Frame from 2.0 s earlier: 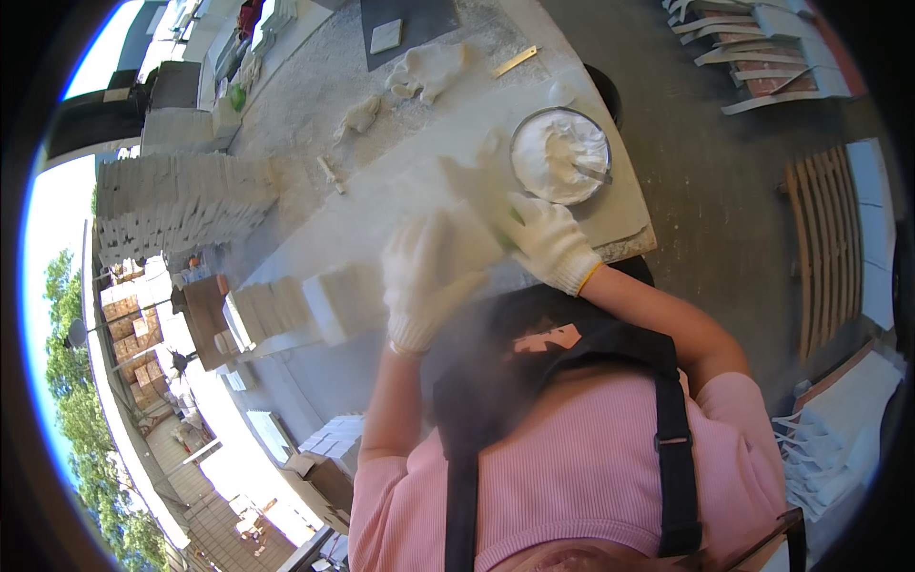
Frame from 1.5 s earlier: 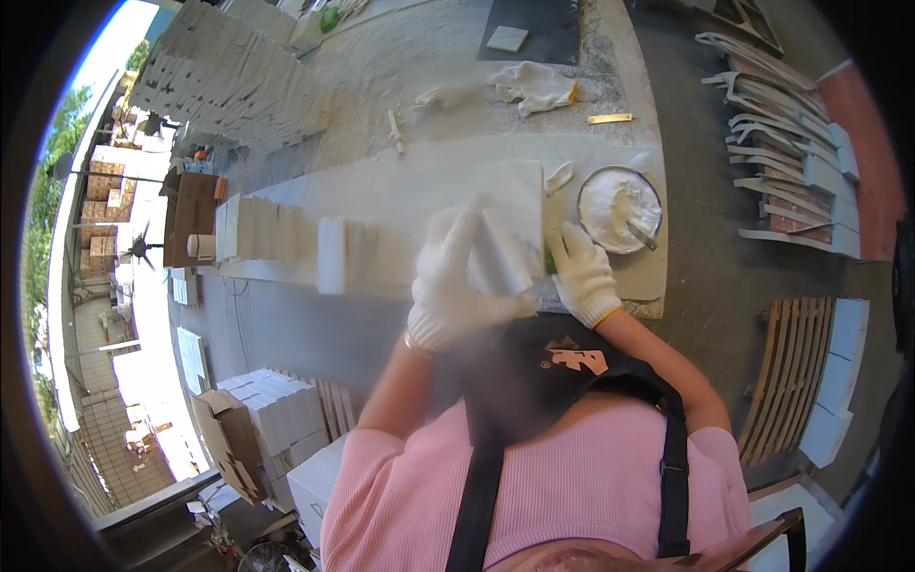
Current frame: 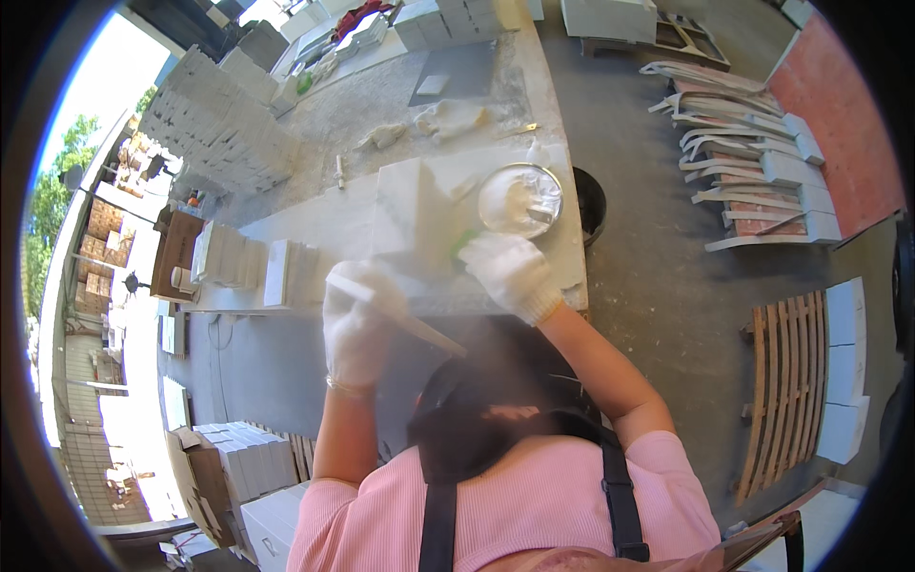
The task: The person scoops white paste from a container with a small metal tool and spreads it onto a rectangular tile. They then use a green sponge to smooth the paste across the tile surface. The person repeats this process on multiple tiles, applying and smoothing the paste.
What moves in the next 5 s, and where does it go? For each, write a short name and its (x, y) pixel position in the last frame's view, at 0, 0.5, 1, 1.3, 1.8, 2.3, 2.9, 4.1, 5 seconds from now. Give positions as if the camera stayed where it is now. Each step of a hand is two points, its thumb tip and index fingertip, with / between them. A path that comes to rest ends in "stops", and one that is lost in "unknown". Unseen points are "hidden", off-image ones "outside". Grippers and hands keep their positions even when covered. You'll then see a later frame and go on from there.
white rectangular marble tile: (400, 317) (507, 269) (548, 266) stops
small flat metal scraper: (540, 216) (547, 211) (573, 240) (544, 260) (547, 257) (547, 258) (553, 259) (559, 257) (564, 253)
left hand: (371, 304)/(369, 282) (514, 276)/(502, 250) (549, 276)/(544, 253) (546, 280)/(546, 256) (536, 273)/(544, 253) (539, 276)/(537, 247) (543, 278)/(541, 252) (539, 283)/(540, 257) (546, 280)/(539, 255)
right hand: (477, 265)/(471, 252) (549, 216)/(548, 210) (585, 244)/(577, 235) (566, 257)/(547, 246) (571, 260)/(553, 248) (566, 265)/(552, 249) (582, 275)/(555, 249) (570, 280)/(561, 247) (574, 281)/(570, 247)

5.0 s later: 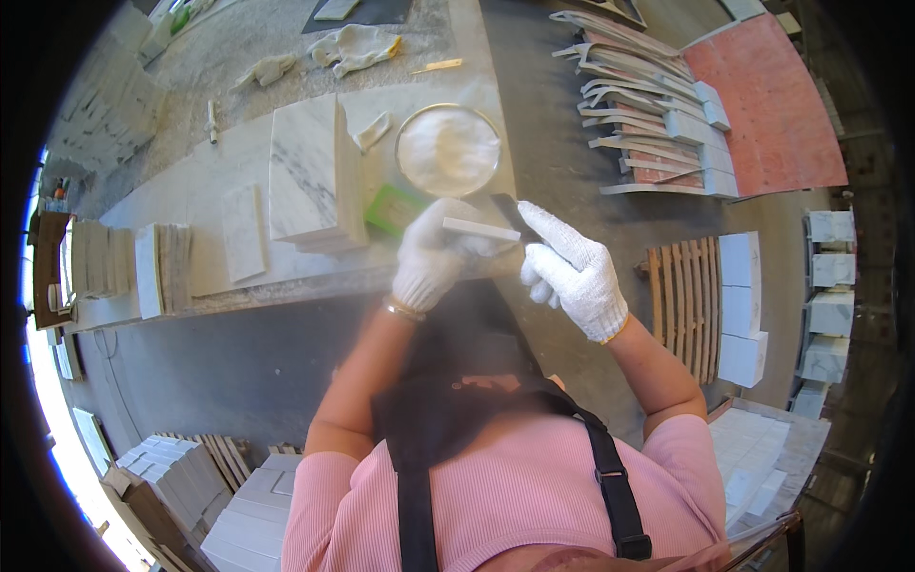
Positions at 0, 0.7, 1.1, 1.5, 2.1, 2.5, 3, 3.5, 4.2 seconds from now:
small flat metal scraper: (515, 217) (467, 230) (542, 210) (517, 218) (518, 220) (491, 226) (516, 224) (514, 222) (531, 223)
right hand: (535, 253)/(523, 211) (489, 262)/(470, 215) (560, 243)/(550, 205) (535, 247)/(526, 211) (537, 251)/(528, 215) (510, 258)/(499, 220) (539, 257)/(532, 217) (531, 256)/(521, 214) (544, 251)/(540, 210)

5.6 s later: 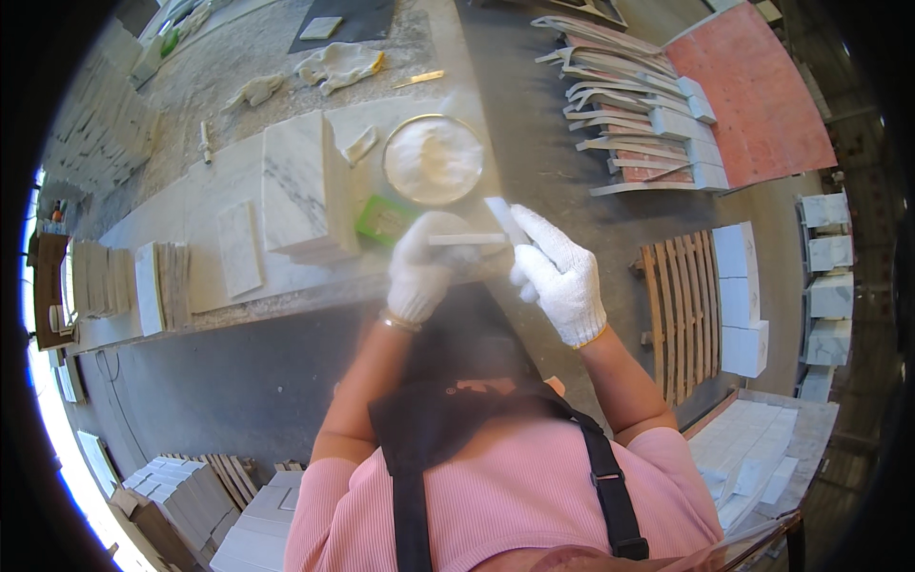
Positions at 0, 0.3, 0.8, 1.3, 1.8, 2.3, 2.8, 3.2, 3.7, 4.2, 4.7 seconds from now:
white rectangular marble tile: (467, 240) (468, 243) (468, 245) (462, 236) (464, 241) (465, 246) (468, 246) (459, 249) (468, 245) (462, 224) (467, 275)
small flat metal scraper: (506, 222) (499, 223) (495, 223) (494, 212) (504, 220) (485, 224) (493, 227) (464, 227) (487, 225) (557, 209) (559, 210)
right hand: (525, 250)/(514, 210) (525, 256)/(512, 215) (519, 257)/(506, 214) (506, 245)/(495, 207) (521, 249)/(510, 210) (500, 255)/(489, 217) (519, 254)/(508, 214) (490, 257)/(479, 217) (504, 259)/(494, 218) (568, 245)/(566, 206) (570, 240)/(566, 205)

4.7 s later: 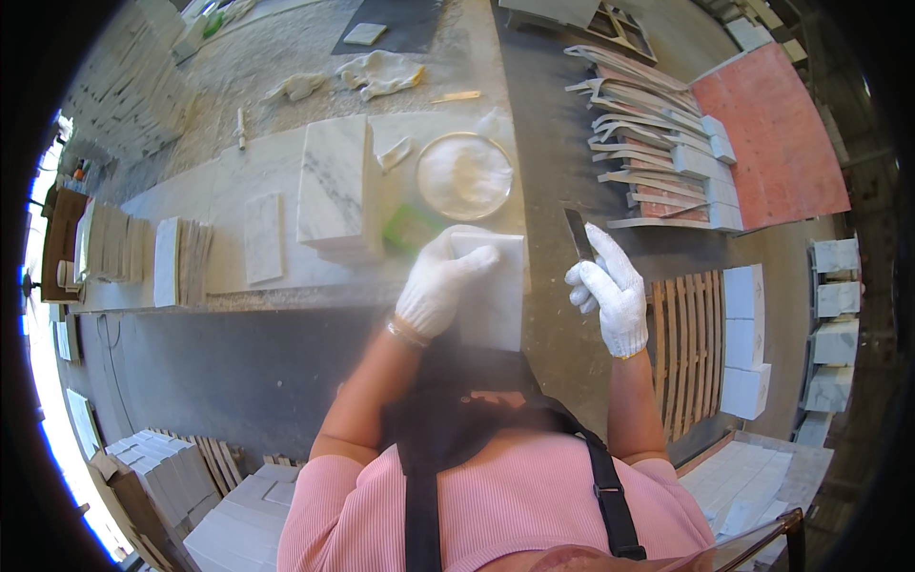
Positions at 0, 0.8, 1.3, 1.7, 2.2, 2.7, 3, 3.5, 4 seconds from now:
white rectangular marble tile: (488, 289) (469, 306) (416, 307) (392, 323) (454, 292) (478, 256) (466, 253) (496, 257) (500, 258)
small flat metal scraper: (580, 236) (495, 187) (503, 207) (516, 202) (516, 202) (516, 202) (516, 202) hidden hidden
green sponge block: (410, 229) (410, 229) (412, 223) (414, 219) (528, 259) (560, 277) (566, 276) (556, 262) (548, 262)
left hand: (495, 254)/(497, 242) (461, 259)/(467, 251) (426, 262)/(424, 237) (411, 276)/(412, 253) (481, 261)/(483, 253) (494, 252)/(497, 249) (486, 247)/(486, 232) (522, 268)/(524, 217) (511, 288)/(514, 237)
right hand: (587, 267)/(586, 233) (508, 196)/(494, 187) (495, 244)/(499, 211) (412, 262)/(412, 241) (529, 277)/(542, 242) (570, 286)/(572, 256) (577, 284)/(577, 256) (564, 270)/(564, 242) (555, 268)/(554, 236)

